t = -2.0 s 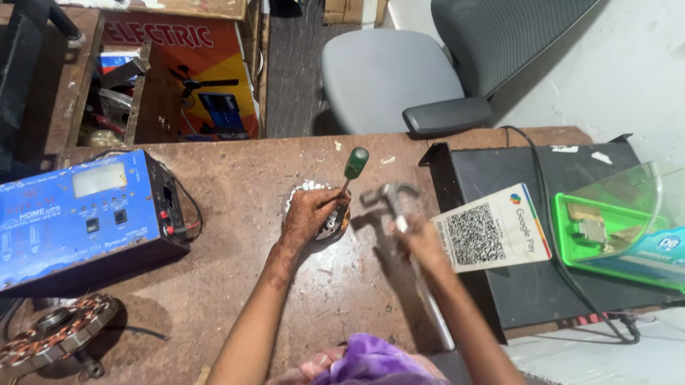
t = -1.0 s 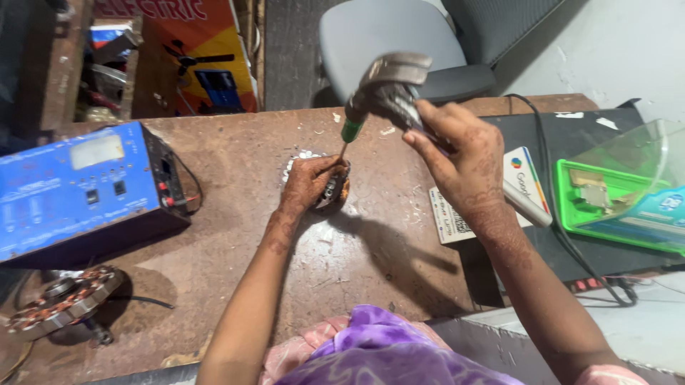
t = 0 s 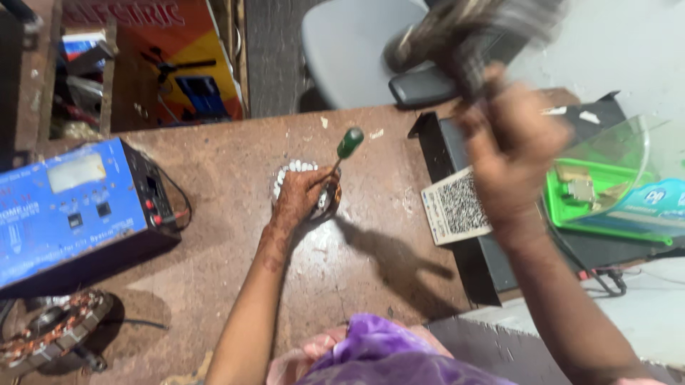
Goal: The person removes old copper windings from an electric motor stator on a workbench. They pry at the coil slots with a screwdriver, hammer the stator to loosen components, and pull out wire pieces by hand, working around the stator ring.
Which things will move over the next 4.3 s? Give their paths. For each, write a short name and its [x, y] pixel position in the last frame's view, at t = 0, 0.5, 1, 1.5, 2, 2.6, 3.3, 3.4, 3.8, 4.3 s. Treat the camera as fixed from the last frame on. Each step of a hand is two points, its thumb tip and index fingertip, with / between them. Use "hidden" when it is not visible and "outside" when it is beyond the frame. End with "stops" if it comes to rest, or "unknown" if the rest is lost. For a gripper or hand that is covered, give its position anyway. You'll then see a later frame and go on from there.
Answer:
steel claw hammer: [482, 91] [425, 160] [428, 124] [478, 107] [418, 160] [516, 101] [485, 114] [433, 138] [429, 134] [425, 160]
green-handled screwdriver: [339, 160] [329, 148] [335, 162] [338, 162] [340, 161] [338, 161] [337, 161] [337, 160] [333, 159] [330, 164]
left hand: [331, 179]/[336, 174] [324, 176]/[330, 166] [325, 182]/[332, 171] [328, 181]/[335, 173] [326, 183]/[334, 175] [327, 183]/[334, 174] [327, 184]/[334, 175] [323, 184]/[331, 173] stops
right hand: [444, 109]/[459, 106] [404, 160]/[404, 134] [406, 133]/[414, 92] [448, 114]/[459, 87] [418, 163]/[422, 128] [481, 117]/[490, 110] [445, 126]/[452, 119] [435, 137]/[444, 131] [417, 162]/[434, 139] [409, 153]/[406, 121]

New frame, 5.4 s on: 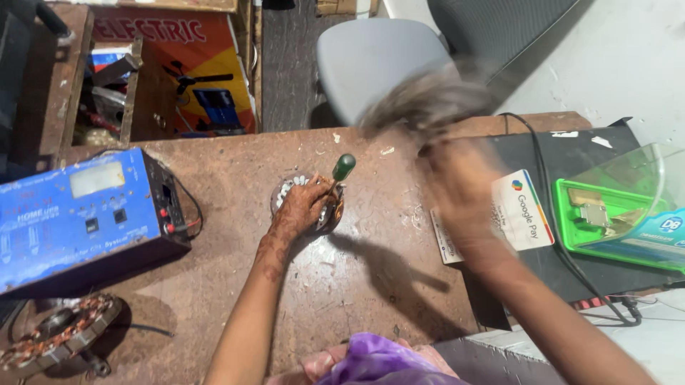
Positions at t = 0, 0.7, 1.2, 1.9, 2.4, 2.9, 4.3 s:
steel claw hammer: [441, 144] [526, 113] [415, 176] [584, 92] [470, 121] [412, 174] [521, 81]
green-handled screwdriver: [335, 183] [338, 182] [338, 182] [335, 180] [332, 178] [333, 174] [333, 162]
stator ring with white slot insulation: [303, 203] [304, 201] [304, 199] [305, 197] [304, 198] [304, 193] [305, 185]
left hand: [326, 201]/[333, 189] [327, 198]/[336, 186] [329, 195]/[335, 182] [328, 195]/[335, 179] [325, 192]/[332, 185] [325, 191]/[330, 176] [329, 176]/[337, 168]
right hand: [431, 156]/[439, 119] [476, 134]/[480, 115] [432, 166]/[431, 134] [523, 116]/[544, 100] [446, 163]/[455, 147] [420, 166]/[420, 147] [490, 102]/[499, 97]

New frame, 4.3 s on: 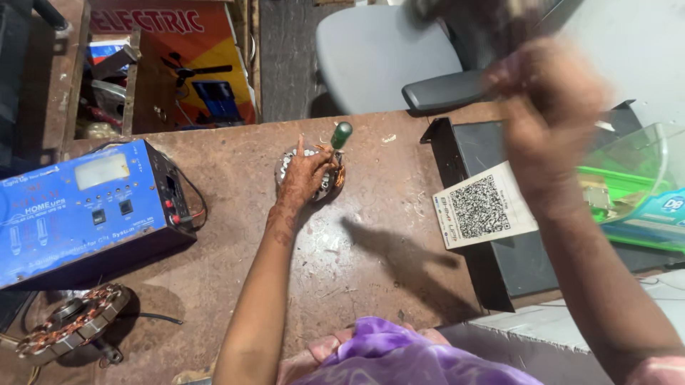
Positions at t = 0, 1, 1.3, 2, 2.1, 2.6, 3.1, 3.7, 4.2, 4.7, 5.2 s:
steel claw hammer: [514, 64] [412, 238] [404, 238] [426, 238] stops
green-handled screwdriver: [334, 151] [334, 143] [334, 143] [230, 157] [222, 152] [255, 163] [259, 165] [277, 185] [294, 192] stops
stator ring with white slot insulation: [307, 174] [312, 166] [308, 164] [300, 193] [296, 189] [310, 203] [301, 205] [289, 224] [285, 228] stops
stator ring with copper windings: [331, 176] [331, 176] [331, 176] [331, 176] [331, 176] [345, 229] [346, 220] [346, 227] [351, 226] [353, 223] [356, 231]
left hand: [330, 165]/[338, 157] [323, 204]/[312, 134] [327, 199]/[303, 133] [321, 213]/[285, 173] [320, 213]/[284, 170] [332, 227]/[296, 180] [326, 232]/[286, 181] [315, 244]/[276, 198] [370, 244]/[356, 219] [374, 232]/[360, 224] [368, 233]/[360, 214]
right hand: [485, 86]/[494, 81] [408, 222]/[404, 213] [407, 248]/[388, 249] [354, 246]/[376, 195] [342, 238]/[367, 183] [336, 258]/[343, 201] [349, 253]/[350, 219] [362, 245]/[355, 228] [376, 221]/[375, 187] [371, 207]/[366, 197] [366, 226]/[374, 209]

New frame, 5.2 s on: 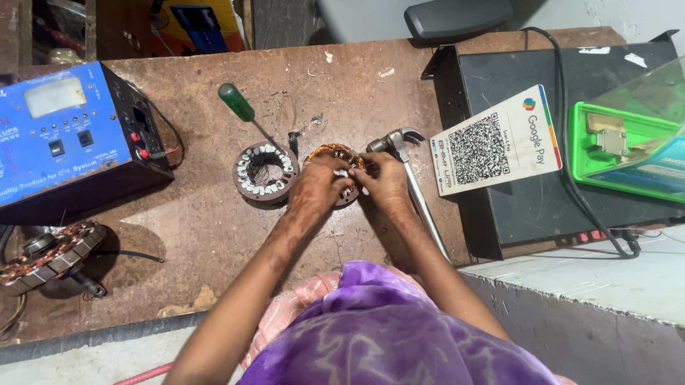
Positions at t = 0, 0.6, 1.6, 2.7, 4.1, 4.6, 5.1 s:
stator ring with copper windings: [334, 174] [335, 174] [330, 174] [322, 172] [328, 161] [330, 158] [338, 161]
left hand: [353, 180]/[346, 161] [339, 184]/[317, 138] [338, 211]/[309, 147] [338, 210]/[306, 146] [328, 194]/[316, 133] [324, 193]/[318, 141] [326, 196]/[304, 138]
right hand: [353, 173]/[362, 157] [336, 197]/[360, 165] [333, 206]/[324, 139] [331, 208]/[316, 136] [321, 195]/[331, 133] [319, 190]/[333, 138] [327, 206]/[316, 137]

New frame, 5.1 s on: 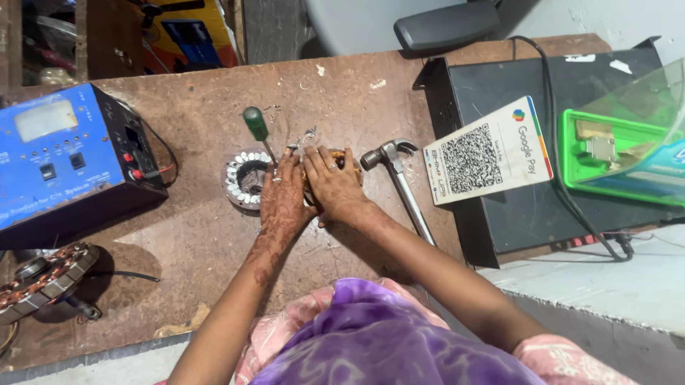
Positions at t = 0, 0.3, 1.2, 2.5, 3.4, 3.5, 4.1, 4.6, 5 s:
left hand: [322, 214]/[298, 159] [317, 214]/[301, 167] [318, 211]/[302, 161] [315, 218]/[306, 167] [320, 220]/[307, 173] [319, 216]/[306, 168] [318, 207]/[304, 156] [283, 196]/[238, 155] [290, 196]/[252, 146]
right hand: [323, 225]/[310, 158] [310, 219]/[304, 158] [310, 211]/[305, 152] [312, 211]/[312, 161] [310, 209]/[316, 164] [309, 210]/[315, 160] [342, 173]/[351, 146] [317, 196]/[316, 163] [249, 135]/[254, 78]

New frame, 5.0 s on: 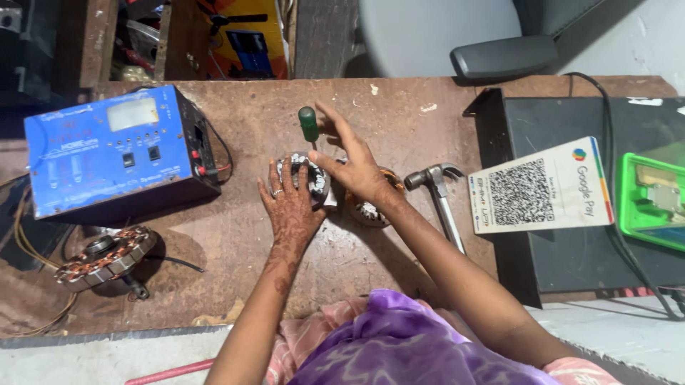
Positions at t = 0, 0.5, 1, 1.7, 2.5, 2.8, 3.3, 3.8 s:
green-handled screwdriver: [314, 143] [335, 162] [341, 194] [321, 175] [358, 214] [380, 215] [417, 216] [431, 222]
stator ring with white slot insulation: [302, 182] [313, 200] [313, 207] [313, 199] [313, 213] [320, 215] [318, 196] [316, 199]
left hand: [331, 212]/[302, 162] [326, 232]/[320, 177] [324, 236]/[321, 182] [329, 204]/[313, 175] [312, 200]/[306, 170] [318, 179]/[301, 178] [338, 184]/[319, 178] [343, 223]/[325, 184]
right hand: [308, 156]/[319, 103] [312, 147]/[327, 167] [327, 170]/[339, 186] [302, 167]/[319, 165] [351, 183]/[361, 204] [447, 121]/[433, 157] [428, 190]/[428, 214] [443, 196]/[442, 207]

